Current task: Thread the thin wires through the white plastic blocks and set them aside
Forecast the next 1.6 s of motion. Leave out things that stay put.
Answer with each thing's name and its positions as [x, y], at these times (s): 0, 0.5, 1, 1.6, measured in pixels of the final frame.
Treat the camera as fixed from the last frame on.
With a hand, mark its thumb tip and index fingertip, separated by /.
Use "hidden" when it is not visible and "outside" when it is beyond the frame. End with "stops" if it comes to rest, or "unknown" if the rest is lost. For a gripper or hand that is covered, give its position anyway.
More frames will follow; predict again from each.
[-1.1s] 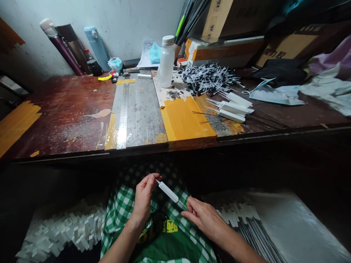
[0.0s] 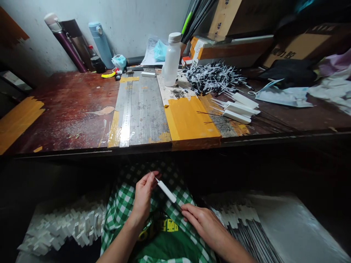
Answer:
right hand: [185, 211]/[180, 216] [184, 214]/[190, 218] [187, 208]/[193, 214] [186, 210]/[183, 217]

